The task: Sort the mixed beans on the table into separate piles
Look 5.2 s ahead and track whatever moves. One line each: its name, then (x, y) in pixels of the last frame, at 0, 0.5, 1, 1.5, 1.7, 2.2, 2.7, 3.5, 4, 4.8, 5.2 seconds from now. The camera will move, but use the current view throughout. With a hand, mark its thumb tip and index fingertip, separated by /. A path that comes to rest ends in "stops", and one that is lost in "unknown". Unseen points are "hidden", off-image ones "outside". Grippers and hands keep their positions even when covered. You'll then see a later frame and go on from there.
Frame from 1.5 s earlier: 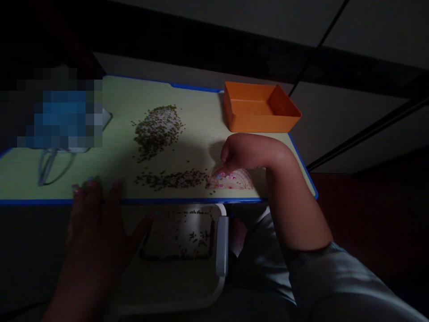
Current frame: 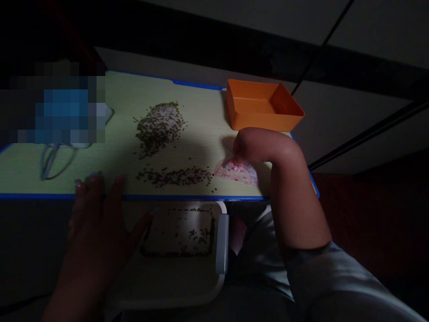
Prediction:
pink transparent protractor: (237, 173) (234, 170) (233, 173) (232, 175) (231, 175) (230, 178) (225, 183) (220, 188) (219, 189) (218, 187) (233, 166)
right hand: (233, 166)/(238, 159) (229, 164)/(234, 159) (227, 168)/(230, 162) (225, 169)/(227, 162) (224, 168)/(227, 161) (222, 169)/(225, 164) (218, 174)/(223, 170) (213, 179)/(218, 175) (212, 179)/(219, 176) (208, 175)/(219, 177) (225, 157)/(242, 160)

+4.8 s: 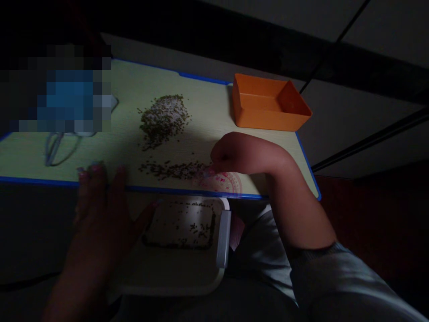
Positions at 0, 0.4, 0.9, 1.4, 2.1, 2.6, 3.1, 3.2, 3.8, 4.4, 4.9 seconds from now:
pink transparent protractor: (221, 182) (237, 163) (235, 175) (231, 178) (237, 175) (241, 170) (237, 156) (229, 156) (226, 172) (240, 175) (235, 177)
left hand: (157, 201)/(123, 169) (153, 202)/(120, 169) (150, 203)/(122, 172) (149, 202)/(122, 172) (149, 201)/(122, 170) (148, 201)/(121, 170) (148, 201)/(121, 171) (149, 200)/(120, 170) (149, 202)/(120, 170) (152, 201)/(122, 169) (153, 201)/(122, 169)
right hand: (211, 170)/(222, 173) (229, 153)/(246, 157) (228, 167)/(247, 168) (226, 169)/(241, 175) (235, 164)/(246, 171) (239, 157)/(248, 164) (231, 145)/(244, 150) (222, 145)/(233, 148) (216, 163)/(231, 163) (230, 167)/(246, 168) (226, 170)/(243, 170)

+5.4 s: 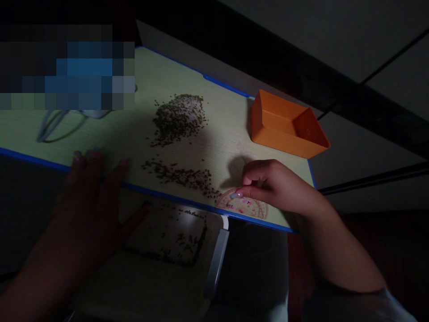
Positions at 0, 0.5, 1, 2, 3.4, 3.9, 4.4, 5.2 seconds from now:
pink transparent protractor: (243, 204) (244, 199) (244, 200) (239, 204) (244, 182) (247, 194) (244, 197) (248, 185)
right hand: (235, 196)/(250, 198) (236, 191)/(253, 193) (235, 192)/(253, 193) (229, 197)/(248, 198) (240, 171)/(253, 177) (238, 185)/(256, 187) (237, 185)/(253, 189) (244, 173)/(255, 180)

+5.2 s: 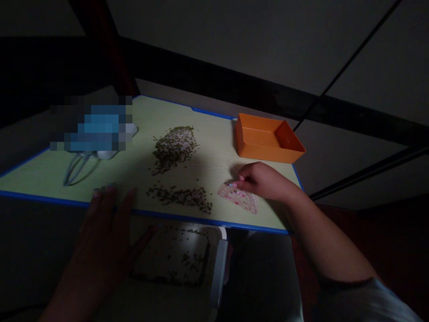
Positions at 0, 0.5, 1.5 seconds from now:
pink transparent protractor: (239, 196) (234, 198) (229, 195)
right hand: (233, 186)/(244, 190) (229, 188)/(241, 191) (219, 188)/(230, 188)

